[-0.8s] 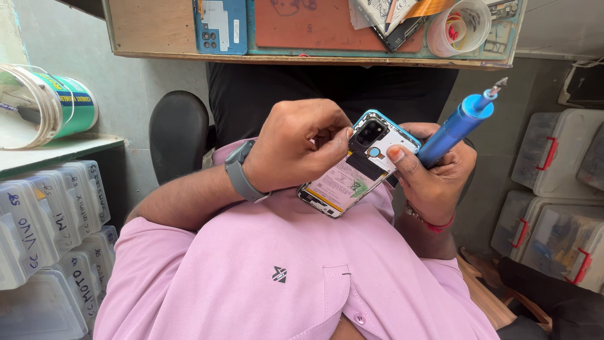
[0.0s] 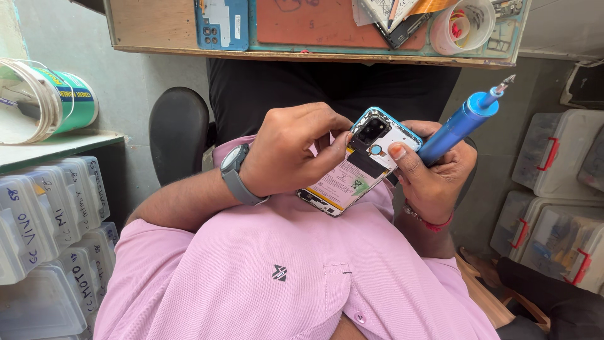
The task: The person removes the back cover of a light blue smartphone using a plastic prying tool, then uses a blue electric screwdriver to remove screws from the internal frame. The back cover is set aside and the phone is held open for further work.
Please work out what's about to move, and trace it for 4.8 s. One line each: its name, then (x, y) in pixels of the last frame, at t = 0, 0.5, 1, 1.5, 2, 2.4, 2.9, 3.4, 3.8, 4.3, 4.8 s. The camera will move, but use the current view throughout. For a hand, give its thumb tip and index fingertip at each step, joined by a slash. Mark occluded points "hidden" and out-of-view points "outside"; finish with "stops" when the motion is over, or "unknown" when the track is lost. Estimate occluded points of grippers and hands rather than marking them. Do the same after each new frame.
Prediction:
opened smartphone with exposed battery: (360, 161) (364, 147) (330, 85) (310, 55) (320, 39) (319, 33) (309, 23) stops
blue electric screwdriver: (457, 127) (472, 100) (424, 43) (345, 67) (341, 70) (344, 55) (348, 38) (359, 32) (392, 65) (380, 27) (372, 12)
left hand: (348, 139)/(348, 131) (341, 114)/(342, 110) (315, 97)/(327, 82) (322, 108)/(314, 69) (298, 99)/(309, 99) (271, 59)/(264, 55) (259, 56)/(247, 20) (255, 48)/(241, 15) outside (281, 102)/(280, 70) (296, 98)/(292, 71)
right hand: (397, 148)/(399, 130) (407, 127)/(406, 114) (410, 68)/(409, 43) (325, 122)/(356, 54) (354, 88)/(361, 55) (358, 77)/(362, 40) (366, 62)/(371, 31) (364, 63)/(378, 38) (383, 86)/(400, 68) (381, 62)/(394, 30) (381, 49)/(388, 8)

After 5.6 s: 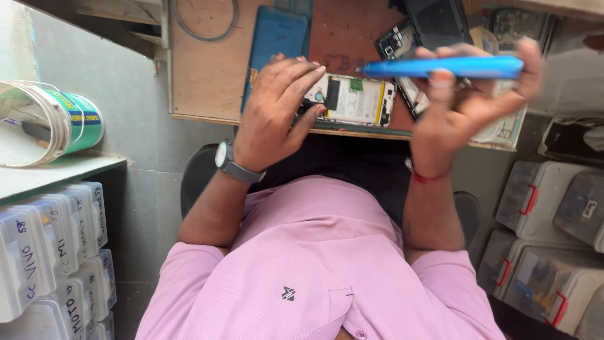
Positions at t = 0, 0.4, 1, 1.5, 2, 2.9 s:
blue electric screwdriver: (442, 68) (450, 114) (483, 199) (426, 211) (400, 236) (404, 215)
left hand: (325, 110)/(324, 66) (355, 128)/(356, 115) (358, 190)/(363, 188) (384, 215)/(379, 208) (377, 220)/(370, 207) (379, 219)/(369, 205)
right hand: (441, 67)/(528, 53) (476, 118)/(554, 96) (523, 215)/(585, 201) (394, 206)/(389, 211) (387, 213)/(392, 214) (381, 212)/(379, 208)

